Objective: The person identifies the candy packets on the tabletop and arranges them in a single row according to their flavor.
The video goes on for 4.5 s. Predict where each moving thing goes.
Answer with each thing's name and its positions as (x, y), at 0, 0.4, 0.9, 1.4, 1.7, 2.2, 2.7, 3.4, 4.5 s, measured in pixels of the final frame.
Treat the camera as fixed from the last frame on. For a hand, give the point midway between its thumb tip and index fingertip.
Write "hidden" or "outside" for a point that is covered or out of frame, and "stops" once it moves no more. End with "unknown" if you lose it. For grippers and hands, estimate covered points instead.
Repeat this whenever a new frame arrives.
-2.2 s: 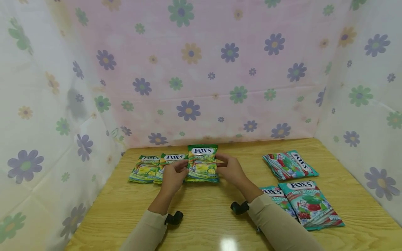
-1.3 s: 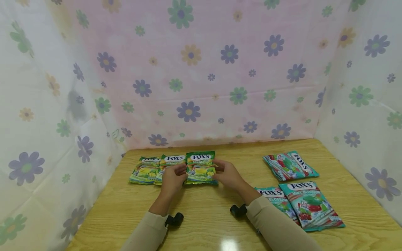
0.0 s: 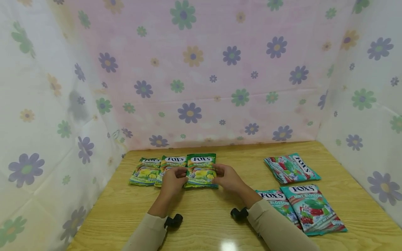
left hand: (184, 173) (184, 174) (184, 173) (188, 170) (199, 165) (220, 160) (243, 158) (261, 162) (263, 165)
right hand: (207, 171) (207, 172) (207, 171) (208, 169) (210, 167) (233, 162) (257, 159) (288, 164) (295, 165)

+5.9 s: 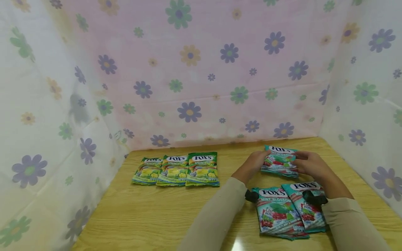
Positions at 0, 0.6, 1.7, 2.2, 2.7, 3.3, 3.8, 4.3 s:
teal Fox's Mint Blossom candy packet: (280, 161) (273, 158) (251, 156) (244, 159) (238, 163) (233, 167) stops
left hand: (266, 150) (259, 149) (236, 149) (229, 152) (222, 158) (216, 161) stops
right hand: (288, 156) (278, 155) (257, 153) (249, 155) (244, 159) (238, 160) stops

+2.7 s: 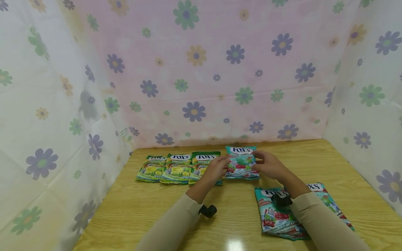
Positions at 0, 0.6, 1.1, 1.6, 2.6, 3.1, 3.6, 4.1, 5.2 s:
teal Fox's Mint Blossom candy packet: (241, 162) (236, 166) stops
left hand: (225, 158) (220, 160) (219, 160) (221, 160) (229, 163) (237, 171) (244, 180) (252, 191) (256, 199)
right hand: (247, 159) (241, 160) (240, 161) (239, 162) (243, 164) (257, 174) (274, 183) (284, 188) (286, 194)

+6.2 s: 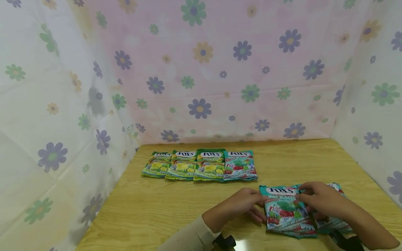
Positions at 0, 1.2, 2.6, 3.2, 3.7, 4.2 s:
teal Fox's Mint Blossom candy packet: (286, 209) (285, 193) (279, 162) (274, 158) (273, 161) (273, 164)
left hand: (263, 199) (262, 181) (258, 157) (255, 157) (255, 160) (255, 161)
right hand: (292, 191) (290, 174) (286, 151) (282, 151) (281, 154) (280, 157)

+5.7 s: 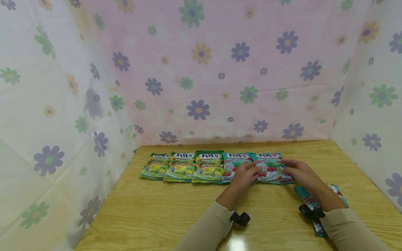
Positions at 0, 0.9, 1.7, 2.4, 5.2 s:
teal Fox's Mint Blossom candy packet: (319, 208) (319, 208) (319, 208) (319, 208) (330, 207)
left hand: (255, 164) (259, 163) (274, 174) (288, 185) (309, 204)
right hand: (276, 164) (279, 164) (297, 167) (313, 173) (336, 195)

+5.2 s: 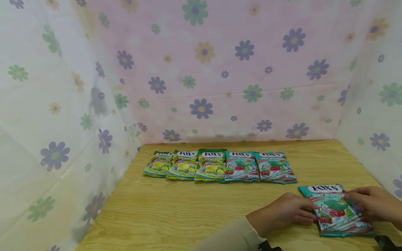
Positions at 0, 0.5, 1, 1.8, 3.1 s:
teal Fox's Mint Blossom candy packet: (334, 208) (333, 204) (331, 195) (323, 174) (308, 163)
left hand: (313, 205) (313, 202) (310, 192) (305, 175) (298, 163)

